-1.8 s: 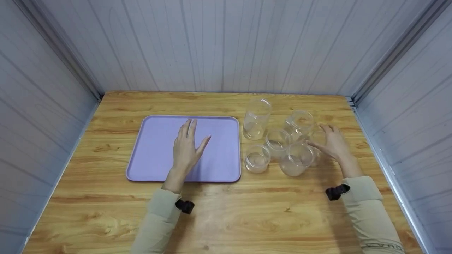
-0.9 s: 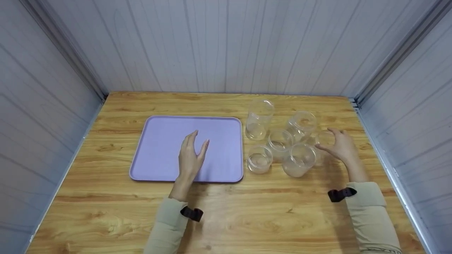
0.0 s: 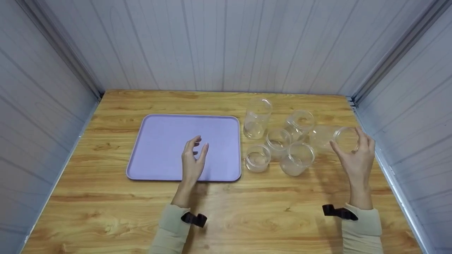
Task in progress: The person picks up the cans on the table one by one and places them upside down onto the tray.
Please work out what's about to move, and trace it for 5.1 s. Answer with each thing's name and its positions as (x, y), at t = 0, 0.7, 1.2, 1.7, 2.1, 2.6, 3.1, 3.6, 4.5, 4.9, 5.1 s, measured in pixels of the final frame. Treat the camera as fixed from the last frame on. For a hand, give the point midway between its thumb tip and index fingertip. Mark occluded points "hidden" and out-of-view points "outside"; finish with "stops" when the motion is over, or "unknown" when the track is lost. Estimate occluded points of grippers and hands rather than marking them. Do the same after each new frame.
tall clear plastic can: (333, 139) (322, 137) (301, 140) (279, 145) (267, 151) (259, 155) (254, 157) (250, 158) (234, 156) (221, 153) (215, 152)
left hand: (202, 139) (209, 140) (214, 142) (220, 143) (225, 144) (232, 145) (233, 147) (232, 149) (222, 146) (211, 143) (206, 141)
right hand: (341, 134) (335, 137) (318, 140) (298, 144) (286, 146) (278, 149) (272, 150) (269, 150) (267, 152) (272, 151) (274, 150)

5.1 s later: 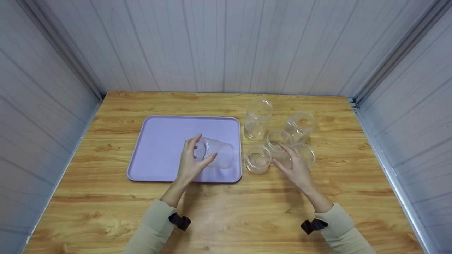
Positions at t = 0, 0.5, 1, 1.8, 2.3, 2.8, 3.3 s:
tall clear plastic can: (215, 153) (204, 149) (192, 143) (174, 136) (167, 134) (162, 131) (158, 127)
left hand: (206, 143) (198, 137) (189, 130) (173, 121) (166, 119) (161, 114) (158, 112)
right hand: (274, 151) (282, 148) (286, 148) (287, 150) (288, 150) (290, 153) (294, 151)

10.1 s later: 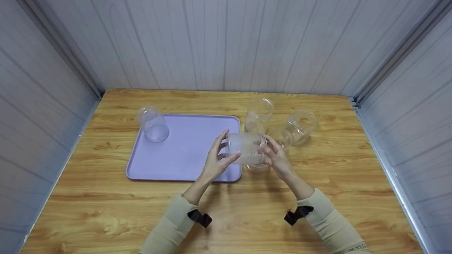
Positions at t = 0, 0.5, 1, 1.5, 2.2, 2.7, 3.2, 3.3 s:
wide frosted plastic can: (246, 148) (245, 149) (233, 148) (219, 143) (204, 138) (197, 135) (195, 131) (194, 130)
left hand: (231, 140) (230, 140) (223, 138) (212, 133) (200, 126) (197, 121) (196, 118) (196, 118)
right hand: (258, 139) (256, 139) (257, 140) (262, 139) (266, 139) (267, 137) stops

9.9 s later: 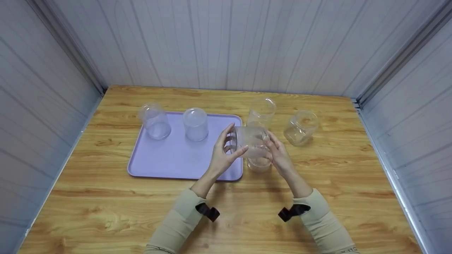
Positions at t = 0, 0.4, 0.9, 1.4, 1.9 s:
medium clear plastic can: (251, 142) (243, 132) (235, 126) (233, 129) (228, 131)
left hand: (237, 134) (232, 123) (228, 117) (230, 119) (230, 121)
right hand: (261, 132) (260, 133) (255, 139) (249, 145) (247, 147)

